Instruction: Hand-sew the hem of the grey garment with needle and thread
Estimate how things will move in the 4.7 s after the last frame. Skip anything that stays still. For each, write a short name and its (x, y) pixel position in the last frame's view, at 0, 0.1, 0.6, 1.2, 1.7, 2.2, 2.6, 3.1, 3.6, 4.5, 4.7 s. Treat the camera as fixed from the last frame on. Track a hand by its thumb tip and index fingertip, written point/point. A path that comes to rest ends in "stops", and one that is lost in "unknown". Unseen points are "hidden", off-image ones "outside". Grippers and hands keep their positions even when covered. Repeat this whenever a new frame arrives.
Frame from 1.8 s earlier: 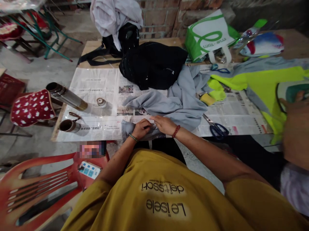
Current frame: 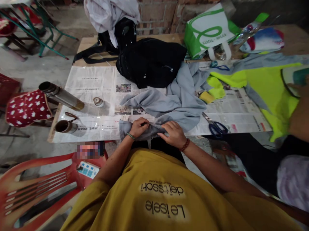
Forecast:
grey garment: (169, 105) (169, 105) (170, 105) (170, 105) (171, 106) (170, 105) (170, 105) (167, 105) (166, 105) (166, 104) (167, 99)
sewing needle with thread: (160, 126) (161, 125) (164, 120) (158, 122) (151, 124) (155, 120) (158, 122) (149, 123) (149, 121) (150, 119) (152, 110)
left hand: (147, 124)/(149, 124) (147, 124)/(149, 124) (148, 125)/(149, 125) (148, 126)/(149, 126) (147, 126)/(150, 126) (148, 126)/(150, 125) (147, 126)/(150, 124) (149, 125)/(150, 120) (149, 124)/(151, 119) stops
right hand: (159, 131)/(162, 129) (161, 132)/(162, 127) (168, 121)/(165, 121) (161, 123)/(158, 123) (152, 125)/(152, 126) (154, 117)/(156, 119) (158, 121)/(159, 122) (153, 126)/(151, 124) (151, 125)/(150, 124) (151, 119)/(150, 120) (153, 111)/(155, 111)

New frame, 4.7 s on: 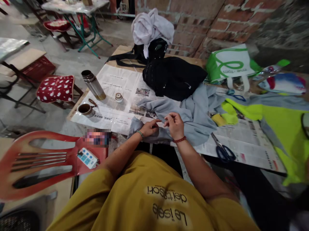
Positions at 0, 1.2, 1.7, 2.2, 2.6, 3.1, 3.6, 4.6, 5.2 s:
sewing needle with thread: (166, 116) hidden hidden (179, 125) (170, 132) (170, 133) (177, 132) (158, 131) (157, 130)
left hand: (157, 130)/(161, 123) (156, 130)/(160, 122) (156, 130)/(160, 122) (156, 130)/(160, 122) (153, 132)/(160, 125) (151, 130)/(154, 128) (154, 129)/(155, 130) stops

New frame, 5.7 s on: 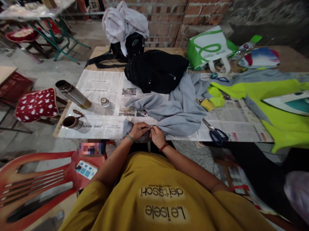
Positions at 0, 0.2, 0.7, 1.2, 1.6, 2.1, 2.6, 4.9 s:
sewing needle with thread: (151, 127) (150, 127) (150, 130) (155, 127) (149, 124) (152, 120) (162, 100) (207, 42)
right hand: (151, 129)/(150, 133) (150, 130)/(149, 132) (151, 131)/(150, 134) (157, 128)/(154, 130) (150, 124)/(149, 126) (151, 119)/(153, 119) (158, 98)/(160, 101) (196, 68)/(191, 70)

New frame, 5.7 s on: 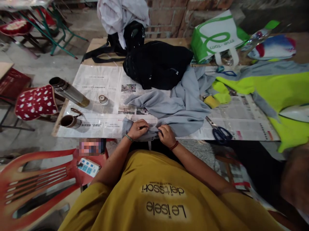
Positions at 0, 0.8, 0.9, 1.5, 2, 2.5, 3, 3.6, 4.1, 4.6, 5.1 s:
sewing needle with thread: (157, 128) (158, 129) (157, 129) (157, 129) (158, 129) (159, 127) (159, 120) (150, 124) (149, 124) (150, 120) (149, 121)
left hand: (148, 128)/(149, 130) (152, 129)/(152, 129) (152, 129)/(153, 129) (148, 124)/(149, 127) (144, 120)/(146, 117) (144, 127)/(146, 126) (146, 128)/(147, 127) stops
right hand: (159, 132)/(156, 130) (159, 131)/(156, 129) (159, 131)/(156, 130) (159, 131)/(157, 130) (160, 131)/(157, 129) (160, 130)/(158, 129) (164, 125)/(157, 120) (154, 126)/(151, 126) (155, 126)/(151, 127) (149, 121)/(149, 123) (149, 121)/(150, 126)

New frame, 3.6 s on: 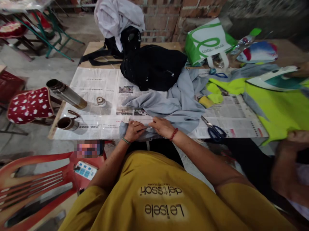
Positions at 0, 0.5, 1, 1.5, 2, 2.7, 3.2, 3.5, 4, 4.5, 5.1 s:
right hand: (152, 126)/(149, 126) (153, 126)/(149, 127) (147, 121)/(147, 123) (147, 121)/(149, 126) (147, 122)/(149, 127) (151, 128)/(152, 132) (149, 129)/(147, 125) (144, 127)/(144, 127) (144, 125)/(142, 125) (146, 121)/(144, 122) (147, 120)/(147, 121)

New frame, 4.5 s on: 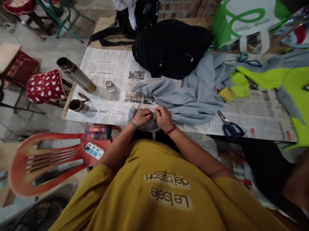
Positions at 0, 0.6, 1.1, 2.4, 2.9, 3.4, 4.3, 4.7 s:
grey garment: (181, 96) (182, 96) (187, 94) (183, 99) (183, 100) (184, 99) stops
sewing needle with thread: (154, 111) (155, 112) (174, 90) hidden hidden hidden (195, 115) (193, 115)
left hand: (152, 115)/(149, 118) (153, 115)/(151, 119) (152, 115)/(152, 117) (150, 114)/(151, 115) (150, 114)/(151, 115) (150, 114)/(151, 115) (143, 112)/(142, 112) (139, 114)/(143, 110)
right hand: (155, 110)/(153, 111) (157, 109)/(157, 111) (175, 88)/(174, 90) unknown

